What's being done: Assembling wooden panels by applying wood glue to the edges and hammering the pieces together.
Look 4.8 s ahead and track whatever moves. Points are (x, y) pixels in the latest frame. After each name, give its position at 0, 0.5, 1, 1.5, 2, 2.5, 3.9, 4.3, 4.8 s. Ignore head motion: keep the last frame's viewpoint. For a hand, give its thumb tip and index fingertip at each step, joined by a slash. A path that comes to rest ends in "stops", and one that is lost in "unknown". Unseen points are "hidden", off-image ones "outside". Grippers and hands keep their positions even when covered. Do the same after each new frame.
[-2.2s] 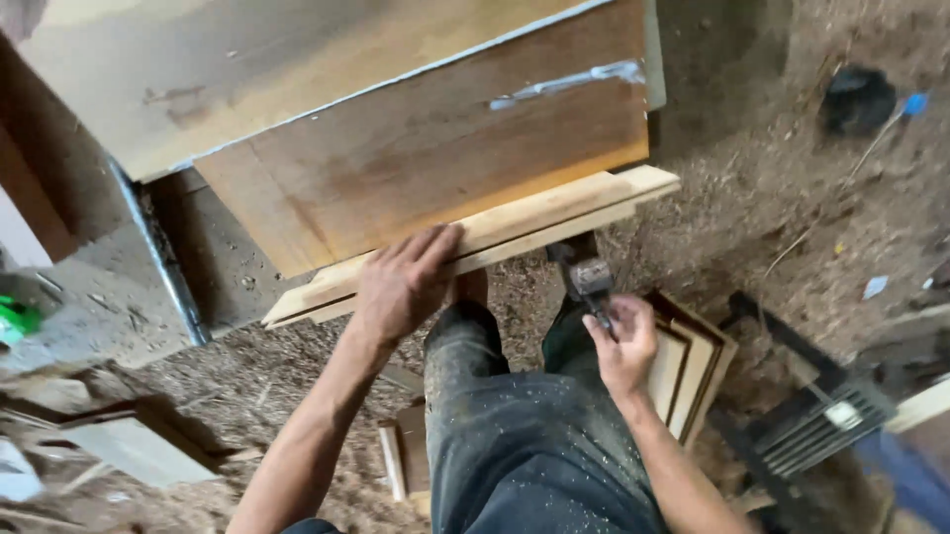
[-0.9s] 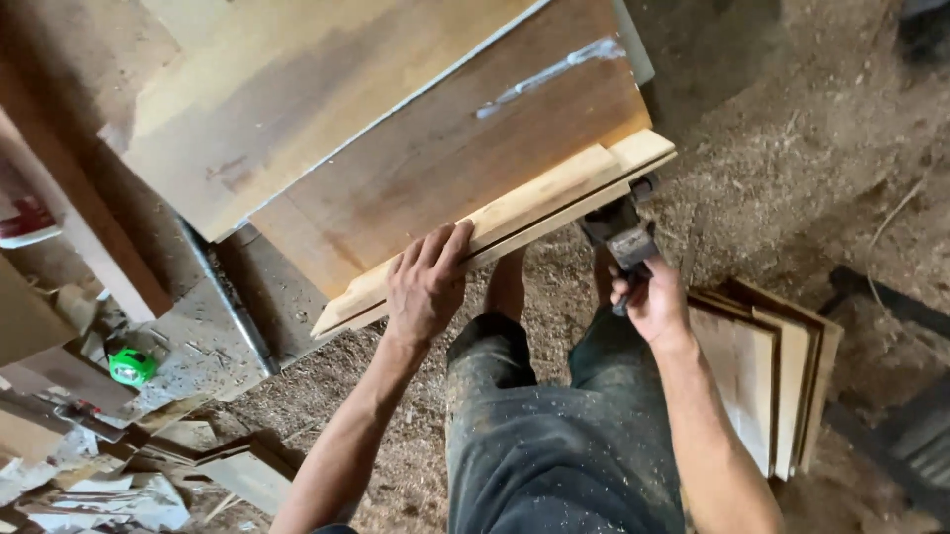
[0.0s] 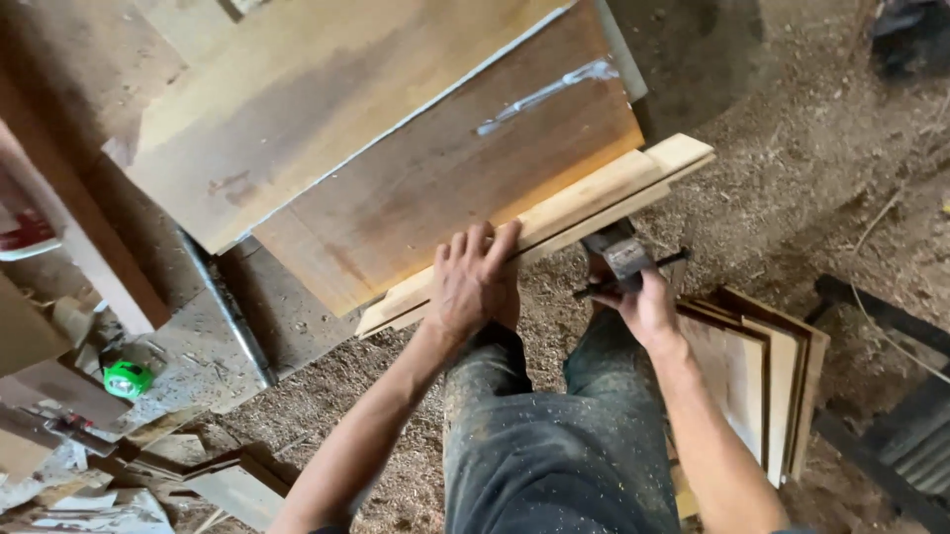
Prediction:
metal bar clamp with screw handle: (628, 258) (627, 254) (618, 255) (618, 265) (624, 258) (627, 272) (647, 256) (662, 246) (650, 252)
left hand: (495, 273)/(513, 221) (513, 257)/(513, 221) (495, 281)/(515, 218) (503, 268)/(517, 218) (512, 264)/(518, 209) outside (455, 157)/(367, 119) (448, 145)/(361, 109) (444, 154)/(357, 116)
right hand: (639, 248)/(625, 247) (673, 274)/(648, 270) (612, 264)/(603, 270) (611, 260)/(604, 244) (613, 219)/(612, 222) (634, 232)/(629, 232) (650, 255)/(649, 284) (660, 251)/(644, 277) (649, 256)/(637, 270)

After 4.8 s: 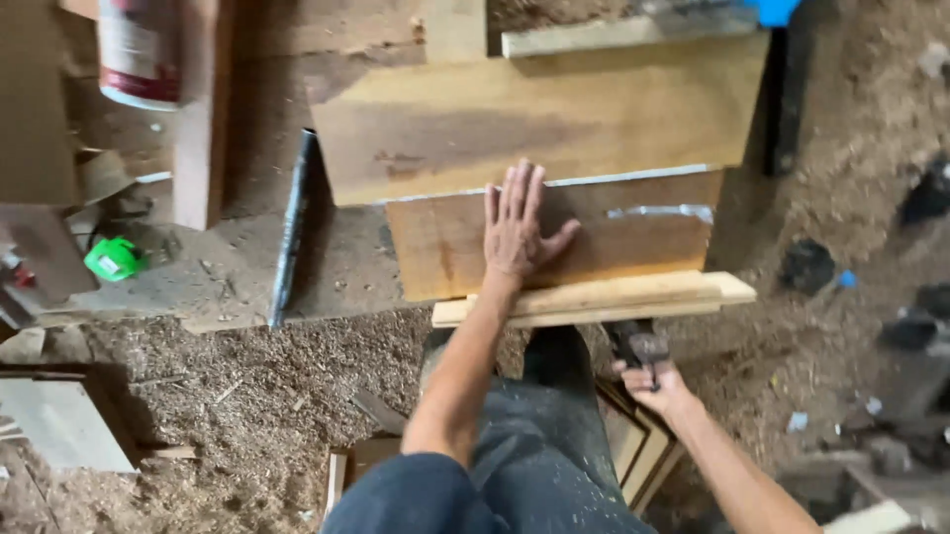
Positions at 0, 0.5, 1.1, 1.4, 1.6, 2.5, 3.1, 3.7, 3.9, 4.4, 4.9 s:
claw hammer: (788, 89) (788, 89) (788, 89) (788, 89) (788, 89) (788, 89) (788, 89) (803, 56) (815, 98) (892, 220) (841, 155)
metal bar clamp with screw handle: (644, 350) (596, 356) (574, 344) (593, 349) (607, 353) (603, 339) (623, 350) stops
left hand: (577, 225)/(542, 170) (612, 381)/(589, 349) (580, 349)/(551, 329) (599, 358)/(573, 336) (582, 357)/(577, 342) (537, 347)/(525, 338) (547, 304)/(538, 295) (404, 208)/(360, 195) (407, 221)/(360, 211) (551, 191)/(521, 172) (728, 205)/(710, 154)
right hand: (640, 352)/(627, 358) (627, 346)/(635, 359) (561, 372)/(563, 357) (578, 377)/(563, 357) (586, 375)/(575, 355) (572, 367)/(586, 360) (592, 367)/(602, 371) (769, 114)/(816, 89) (793, 134)/(800, 129) (863, 255)/(877, 256) (848, 216)/(866, 191)

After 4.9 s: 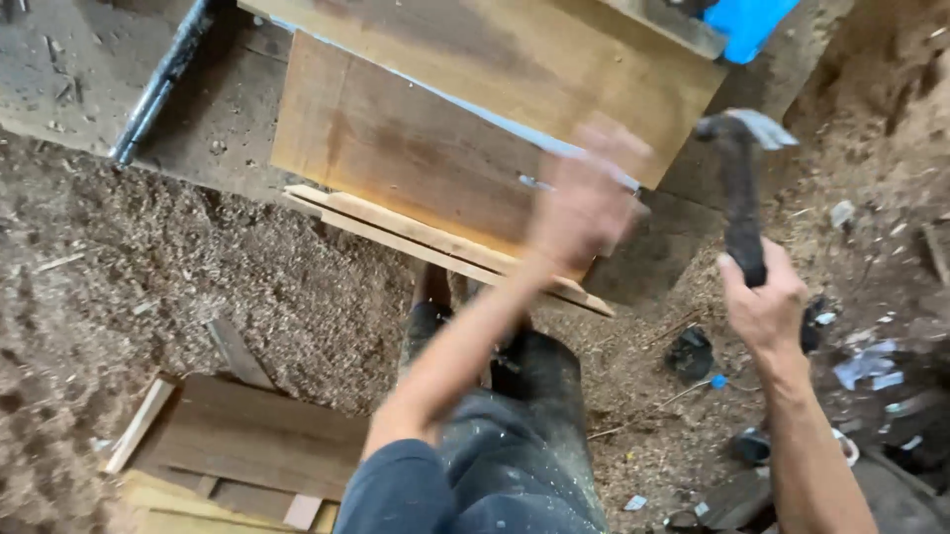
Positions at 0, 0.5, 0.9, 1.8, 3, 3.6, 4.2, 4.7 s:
claw hammer: (744, 193) (727, 96) (710, 146) (539, 218) (187, 188) (213, 279) (665, 424) (738, 403)
short reddish wooden slat: hidden hidden hidden hidden outside outside (298, 23) (298, 23)
left hand: (636, 216)/(635, 151) (529, 119)/(479, 9) (530, 117)/(481, 14) (442, 64)/outside outside (118, 35)/outside (502, 141)/(474, 87) (579, 185)/(567, 140)
right hand: (731, 260)/(754, 244) (699, 176)/(719, 164) (688, 225)/(713, 216) (555, 280)/(569, 273) (218, 233)/(231, 230) (237, 352)/(265, 335) (598, 449)/(607, 430) (674, 420)/(677, 406)

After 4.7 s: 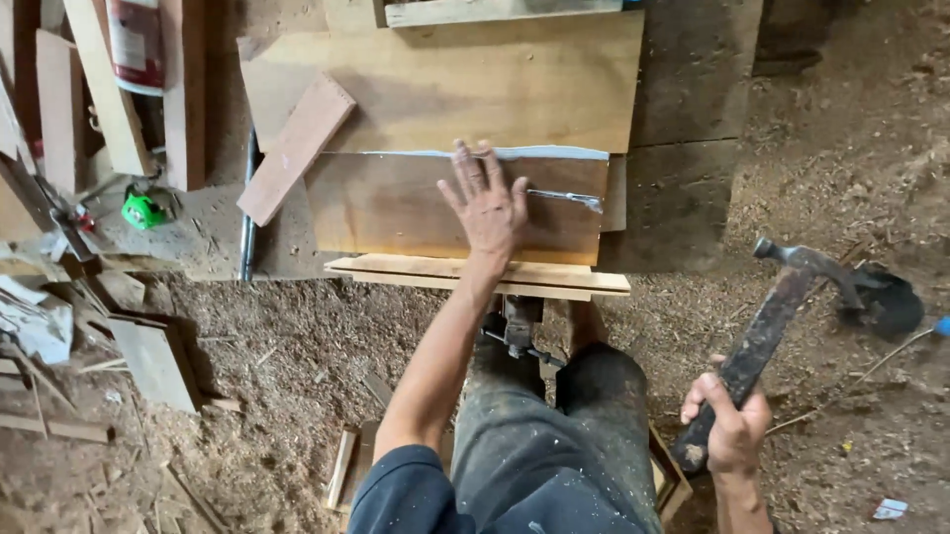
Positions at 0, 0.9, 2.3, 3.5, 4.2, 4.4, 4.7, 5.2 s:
claw hammer: (760, 344) (715, 333) (716, 329) (713, 362) (829, 358) (832, 327) (827, 192) (658, 122)
short reddish wooden slat: (297, 150) (297, 150) (580, 131) (597, 132) (597, 132) (597, 132) (597, 132) (571, 144)
small metal nail: hidden hidden hidden hidden hidden hidden (552, 103) (575, 102)
left hand: (530, 178)/(484, 148) (624, 249)/(613, 196) (594, 176)/(526, 137) (662, 40)/(677, 32) (660, 21)/(685, 6) (725, 74)/(783, 12) (585, 97)/(529, 90) (577, 108)/(522, 121)
right hand: (708, 379)/(715, 363) (681, 356)/(690, 353) (686, 345)/(692, 337) (690, 367)/(690, 373) (802, 369)/(803, 374) (808, 350)/(817, 356) (836, 254)/(855, 217) (709, 186)/(701, 124)

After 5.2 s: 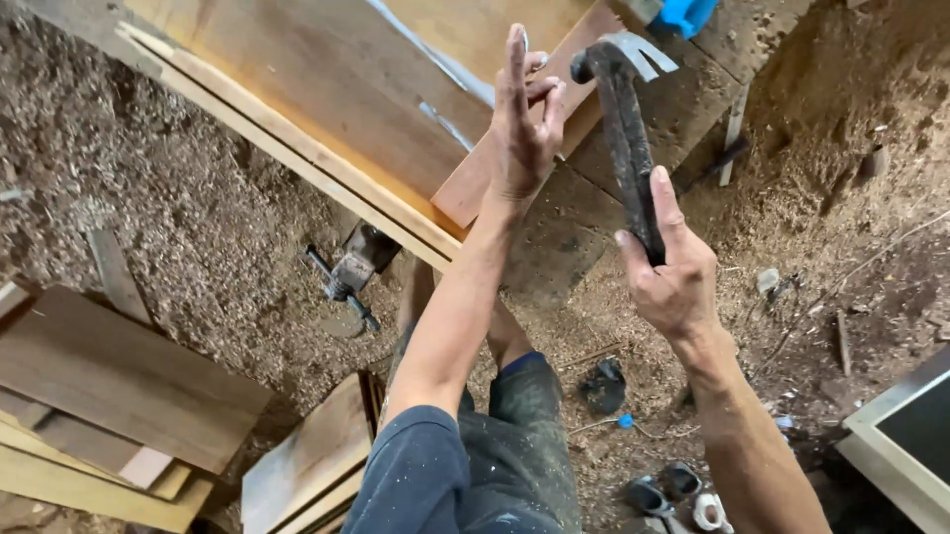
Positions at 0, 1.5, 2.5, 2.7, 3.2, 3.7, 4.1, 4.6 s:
claw hammer: (629, 148) (833, 195) (622, 127) (664, 191) (722, 305) (785, 302) (785, 298) (780, 281)
blue plastic bag: (687, 15) (687, 15) (687, 15) (687, 15) outside outside outside outside
small metal nail: (546, 86) (529, 129) (529, 129) hidden hidden hidden hidden hidden
left hand: (559, 86)/(518, 44) (541, 154)/(478, 90) (535, 151)/(470, 89) (562, 138)/(507, 81) outside outside outside (661, 91)/(635, 83)
right hand: (624, 236)/(665, 175) (660, 214)/(693, 192) (601, 209)/(626, 193) (621, 254)/(627, 261) (704, 331)/(705, 343) (770, 318)/(773, 330) (772, 314)/(778, 325) (773, 299)/(779, 312)

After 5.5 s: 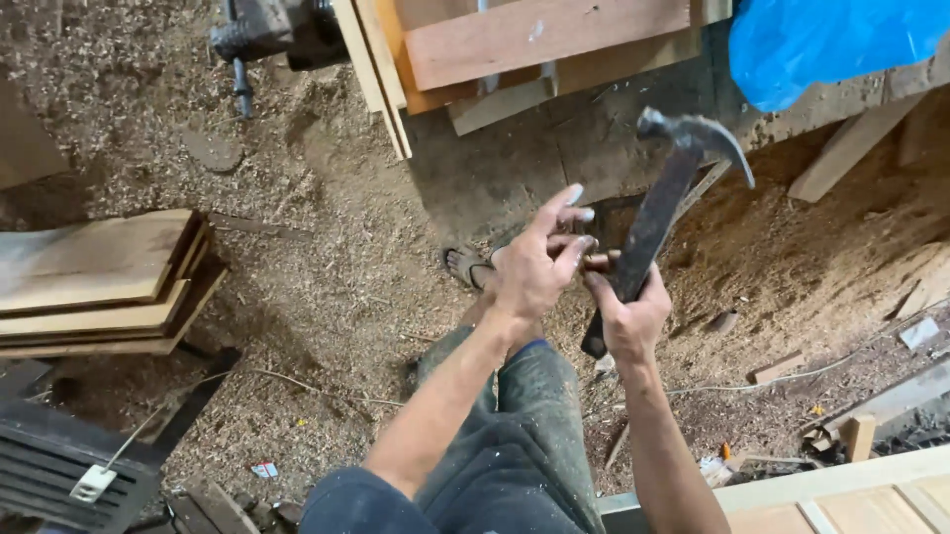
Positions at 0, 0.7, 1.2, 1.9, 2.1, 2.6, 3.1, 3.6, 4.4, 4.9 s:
claw hammer: (653, 223) (676, 98) (628, 119) (611, 91) (575, 82) (547, 87) (624, 19) (553, 100) (708, 327) (641, 202)
small metal nail: (589, 249) (525, 157) (500, 40) (510, 33) (509, 29) hidden hidden hidden (505, 35) (505, 35)
small metal nail: hidden hidden hidden hidden hidden hidden hidden hidden (551, 131) (470, 93)
left hand: (583, 240)/(571, 178) (534, 160)/(498, 124) (502, 47)/(474, 25) (502, 31)/(492, 24) (506, 26)/(487, 9) (433, 59)/(389, 12) (428, 58)/(388, 10) (435, 55)/(393, 9) (562, 138)/(555, 134) (475, 101)/(466, 83)
right hand: (587, 275)/(609, 261) (606, 164)/(623, 166) (619, 196)/(663, 147) (610, 173)/(648, 105) (594, 166)/(612, 102) (573, 156)/(586, 121) (588, 139)/(611, 117) (577, 156)/(594, 133) (687, 351)/(688, 351) (641, 274)/(652, 246)

